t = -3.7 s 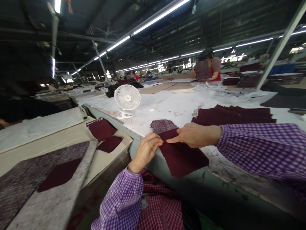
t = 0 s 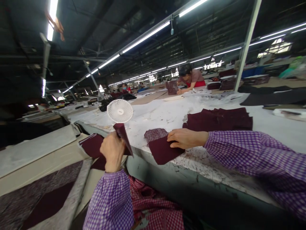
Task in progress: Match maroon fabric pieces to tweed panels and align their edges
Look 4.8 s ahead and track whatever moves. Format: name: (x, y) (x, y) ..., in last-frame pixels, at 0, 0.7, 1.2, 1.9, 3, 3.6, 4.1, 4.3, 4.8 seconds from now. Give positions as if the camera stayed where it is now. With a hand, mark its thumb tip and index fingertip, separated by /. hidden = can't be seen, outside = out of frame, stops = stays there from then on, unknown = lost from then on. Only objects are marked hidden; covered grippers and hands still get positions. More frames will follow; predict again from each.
maroon fabric piece: (128, 142) (177, 153) (177, 158) (177, 158) (175, 157) (175, 157) (174, 158) (175, 157) (174, 154)
right hand: (171, 146)/(169, 144) (175, 146)/(165, 132) (182, 137)/(177, 137) (181, 137)/(176, 139) (179, 143)/(164, 146) (176, 144)/(160, 148) (172, 143)/(155, 151) (170, 148)/(161, 141) (169, 138)/(174, 137)

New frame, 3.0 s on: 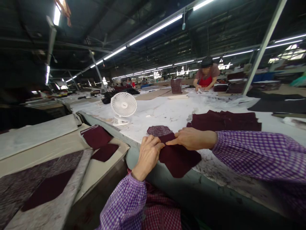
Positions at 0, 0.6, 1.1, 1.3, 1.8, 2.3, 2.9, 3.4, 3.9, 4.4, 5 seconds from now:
maroon fabric piece: (178, 155) (178, 156) (177, 156) (178, 155) (177, 152) (207, 126) hidden hidden hidden hidden hidden
maroon fabric piece: (173, 147) (173, 147) (173, 147) (173, 147) (173, 147) (173, 147) (178, 140) (158, 137) (128, 134) (152, 135) (174, 150)
left hand: (163, 145)/(167, 147) (159, 148)/(161, 147) (155, 146)/(157, 149) (161, 152)/(159, 148) (161, 153)/(159, 147) (178, 167)/(172, 151) (174, 144)/(170, 144) (146, 130)/(147, 134) (126, 129)/(126, 137) (150, 134)/(149, 142) (162, 131)/(159, 128)
right hand: (183, 141)/(167, 143) (180, 142)/(163, 145) (175, 141)/(158, 147) (173, 146)/(164, 137) (174, 136)/(179, 135) (208, 116)/(209, 117) (173, 134)/(171, 137) (174, 143)/(171, 141) (174, 142)/(171, 140) (162, 125)/(159, 149) (176, 136)/(170, 127)

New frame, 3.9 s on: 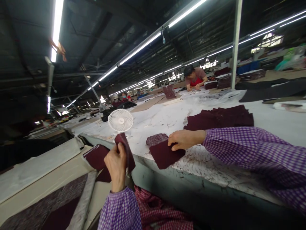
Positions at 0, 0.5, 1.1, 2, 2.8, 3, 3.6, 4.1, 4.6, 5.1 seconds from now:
maroon fabric piece: (125, 151) (144, 149) (171, 158) (178, 160) (179, 162) (180, 162) (178, 165) (180, 157) (180, 160) (180, 160)
left hand: (124, 145)/(125, 154) (146, 147)/(147, 154) (159, 140)/(156, 138) (168, 143)/(171, 143) (170, 146)/(173, 149) (170, 146)/(174, 147) (166, 150)/(170, 152) (169, 143)/(171, 146) (168, 147)/(171, 146) (166, 149)/(169, 152)
right hand: (173, 149)/(170, 148) (154, 136)/(158, 160) (173, 143)/(166, 135) (185, 140)/(182, 143) (181, 140)/(173, 142) (180, 142)/(170, 143) (182, 143)/(172, 145) (179, 140)/(176, 145) (179, 142)/(171, 145) (182, 144)/(174, 149)

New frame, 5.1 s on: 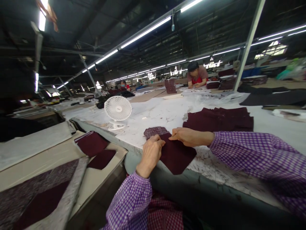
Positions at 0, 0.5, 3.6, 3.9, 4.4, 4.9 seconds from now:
maroon fabric piece: (176, 154) (175, 154) (210, 120) hidden hidden hidden
maroon fabric piece: hidden hidden (168, 142) (167, 141) (161, 138) (161, 139)
left hand: (164, 142)/(166, 145) (159, 146)/(161, 147) (159, 143)/(162, 146) (160, 141)/(160, 143) (155, 134)/(156, 138) unknown
right hand: (180, 139)/(172, 143) (177, 142)/(164, 144) (210, 102)/(206, 99) (175, 137)/(173, 136) (167, 141)/(170, 141) (167, 145)/(165, 140)

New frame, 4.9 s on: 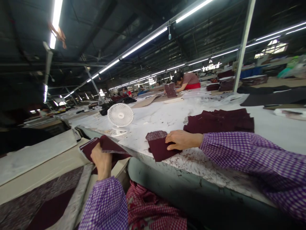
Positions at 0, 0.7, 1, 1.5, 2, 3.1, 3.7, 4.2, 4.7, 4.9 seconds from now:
maroon fabric piece: (162, 143) (163, 145) (170, 158) (173, 159) stops
right hand: (168, 149)/(166, 144) (165, 145)/(161, 142) (171, 146)/(163, 138) (178, 143)/(174, 143) (179, 145)/(174, 145) (176, 142)/(171, 145) (177, 144)/(165, 147) (173, 145)/(159, 150) (171, 145)/(158, 150) (170, 146)/(157, 151)

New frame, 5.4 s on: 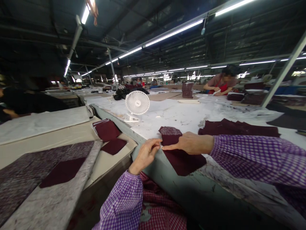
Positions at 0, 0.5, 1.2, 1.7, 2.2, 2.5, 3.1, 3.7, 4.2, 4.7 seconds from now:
maroon fabric piece: (184, 157) (184, 156) (209, 126) (221, 135) hidden hidden hidden hidden hidden hidden
maroon fabric piece: hidden hidden (180, 145) (178, 142) (180, 142) (179, 141) (164, 132) (137, 128) (172, 135) (179, 152)
left hand: (159, 147)/(163, 142) (164, 151)/(164, 149) (176, 154)/(172, 148) (173, 145)/(175, 150) (181, 145)/(177, 146) (177, 140)/(174, 149) (155, 128)/(156, 135) (132, 118)/(133, 122) (172, 135)/(170, 140) (168, 132)/(166, 129)
right hand: (182, 145)/(165, 145) (179, 149)/(176, 140) (209, 118)/(212, 121) (215, 117)/(217, 115) (184, 138)/(183, 141) (181, 133)/(180, 135) (179, 143)/(179, 142) (179, 139)/(179, 142) (176, 125)/(169, 144) (185, 144)/(181, 139)

